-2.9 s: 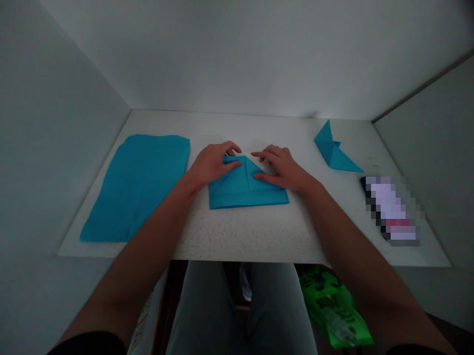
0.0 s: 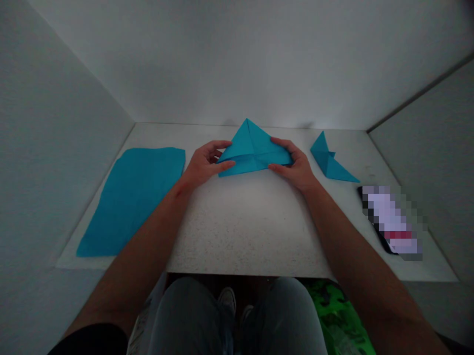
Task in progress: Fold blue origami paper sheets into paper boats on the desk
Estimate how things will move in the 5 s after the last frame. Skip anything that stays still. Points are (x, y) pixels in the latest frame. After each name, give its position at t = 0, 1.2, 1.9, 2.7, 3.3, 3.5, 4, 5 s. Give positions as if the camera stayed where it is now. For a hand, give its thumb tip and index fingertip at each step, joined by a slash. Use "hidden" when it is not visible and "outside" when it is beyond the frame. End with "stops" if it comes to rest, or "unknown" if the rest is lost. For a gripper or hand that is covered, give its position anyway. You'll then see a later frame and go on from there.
blue origami paper: (250, 151) (253, 145) (253, 169) (254, 172) (255, 177) (254, 181) (255, 180) (254, 163)
left hand: (235, 165)/(231, 145) (225, 150)/(222, 142) (222, 168)/(223, 169) (228, 168)/(225, 154) (227, 171)/(235, 161) (227, 172)/(234, 171) (230, 177)/(228, 166) (223, 167)/(230, 168)
right hand: (266, 168)/(269, 141) (280, 147)/(284, 136) (278, 172)/(275, 174) (274, 168)/(276, 154) (277, 174)/(267, 162) (275, 178)/(272, 173) (273, 179)/(274, 170) (283, 168)/(278, 168)

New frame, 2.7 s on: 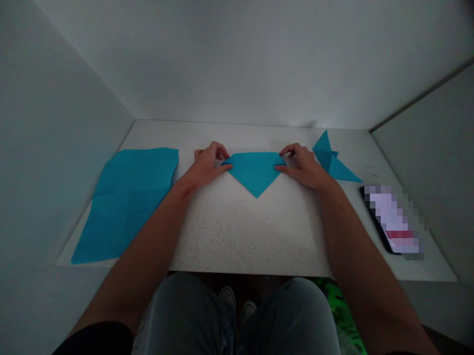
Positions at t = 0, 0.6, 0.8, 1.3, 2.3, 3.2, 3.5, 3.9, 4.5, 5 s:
blue origami paper: (256, 171) (257, 176) (256, 180) (257, 179) (256, 162) (256, 164) (256, 164) (256, 163) (255, 159) (273, 152)
left hand: (229, 167)/(227, 153) (228, 169)/(237, 159) (228, 171)/(236, 170) (232, 176)/(230, 165) (225, 166)/(232, 167) (236, 177)/(232, 172) (234, 172)/(233, 171) (236, 178)/(233, 170) (230, 165)/(235, 164) (240, 165)/(246, 165)
right hand: (276, 167)/(278, 153) (279, 173)/(269, 161) (277, 177)/(274, 172) (275, 178)/(276, 170) (286, 167)/(280, 168) (280, 170)/(284, 160) (279, 169)/(285, 163) (278, 169)/(280, 168) (274, 167)/(276, 159) (269, 153)/(279, 134)

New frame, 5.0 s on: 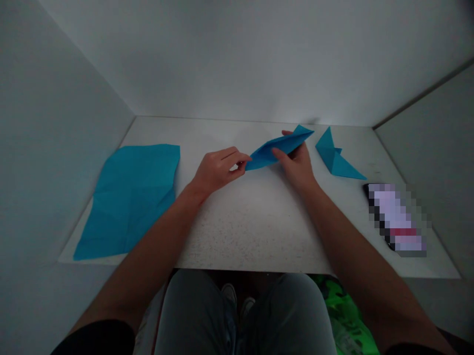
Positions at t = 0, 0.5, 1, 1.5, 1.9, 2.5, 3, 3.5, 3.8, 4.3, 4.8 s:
blue origami paper: (276, 149) (253, 163) (251, 150) (255, 149) (249, 153) (255, 153) (255, 155) (254, 157) (255, 159) (255, 154) (258, 155)
left hand: (243, 162)/(248, 162) (241, 164)/(239, 137) (233, 143)/(230, 142) (246, 164)/(236, 146) (251, 163)/(242, 151) (244, 166)/(246, 154) (245, 166)/(247, 156) (245, 154)/(238, 146) (246, 156)/(244, 151) (247, 155)/(243, 152) (242, 146)/(239, 145)
right hand: (272, 150)/(281, 130) (268, 162)/(254, 146) (267, 159)/(266, 141) (268, 160)/(266, 151) (261, 168)/(255, 156) (270, 161)/(265, 149) (269, 167)/(265, 151) (271, 154)/(270, 146) (268, 160)/(260, 151) (271, 154)/(270, 153) (277, 148)/(278, 143)

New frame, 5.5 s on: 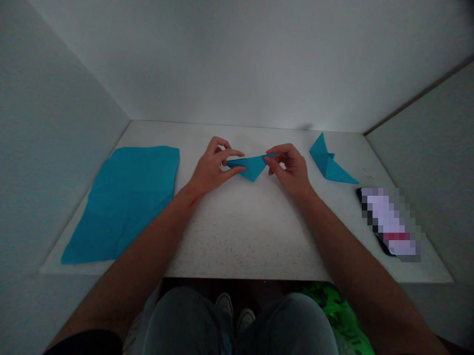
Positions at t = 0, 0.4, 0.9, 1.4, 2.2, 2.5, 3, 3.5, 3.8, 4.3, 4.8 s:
blue origami paper: (252, 167) (251, 169) (251, 172) (246, 173) (251, 166) (251, 167) (250, 162) (250, 173) (255, 162) (245, 150) (249, 156)
left hand: (243, 168)/(241, 157) (245, 168)/(241, 161) (246, 176)/(240, 157) (251, 191)/(242, 169) (246, 172)/(241, 161) (244, 166)/(244, 150) (249, 184)/(252, 151) (250, 169)/(244, 177) (240, 152)/(240, 163) (243, 156)/(237, 151) (237, 146)/(238, 153)
right hand: (263, 160)/(268, 154) (259, 166)/(265, 159) (256, 184)/(246, 163) (251, 189)/(245, 165) (256, 172)/(266, 169) (258, 170)/(262, 161) (259, 169)/(253, 158) (257, 169)/(257, 172) (275, 150)/(272, 160) (278, 148)/(279, 152) (258, 165)/(261, 172)

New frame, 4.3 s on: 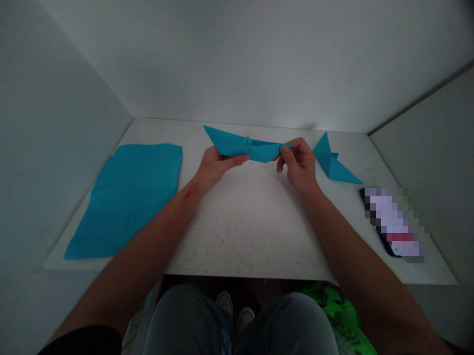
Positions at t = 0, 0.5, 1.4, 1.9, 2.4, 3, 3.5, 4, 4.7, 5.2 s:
blue origami paper: (248, 148) (252, 154) (294, 139) (296, 149) stops
blue origami paper: (127, 197) (127, 197) (127, 197) (127, 197) (127, 197) (110, 150) (265, 137) (251, 168) (249, 158) (257, 154)
left hand: (246, 154)/(240, 150) (241, 144)/(241, 151) (218, 131)/(220, 135) (239, 155)/(235, 166) (255, 191)/(243, 190) (260, 192)/(249, 191) unknown
right hand: (282, 146)/(282, 151) (262, 163)/(264, 170) (315, 136)/(302, 140) (280, 157)/(282, 149) (166, 172)/(191, 177) (153, 139)/(161, 142) (295, 128)/(289, 122) (278, 146)/(275, 147) (281, 153)/(280, 144) (296, 139)/(292, 141)

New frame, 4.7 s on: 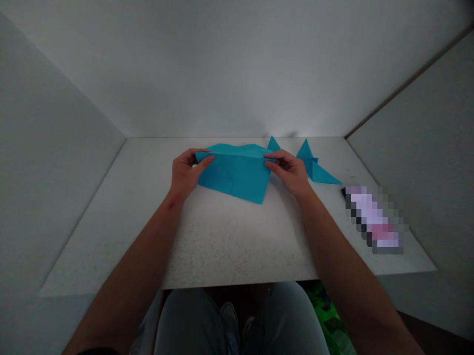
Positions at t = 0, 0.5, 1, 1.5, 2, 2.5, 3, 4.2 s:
blue origami paper: (236, 170) (242, 165) (240, 196) (241, 194) (239, 198) (239, 199) (235, 196) (236, 195)
left hand: (213, 157)/(206, 154) (218, 159)/(210, 156) (238, 198)/(237, 180) (238, 196)/(236, 170) (240, 196)/(239, 175) (238, 192)/(234, 171) (228, 168)/(227, 181) (230, 187)/(229, 178)
right hand: (265, 163)/(264, 154) (277, 149)/(275, 150) (246, 184)/(244, 175) (256, 166)/(256, 175) (243, 193)/(237, 178) (252, 189)/(249, 183) (249, 186)/(245, 183) (246, 198)/(242, 185)

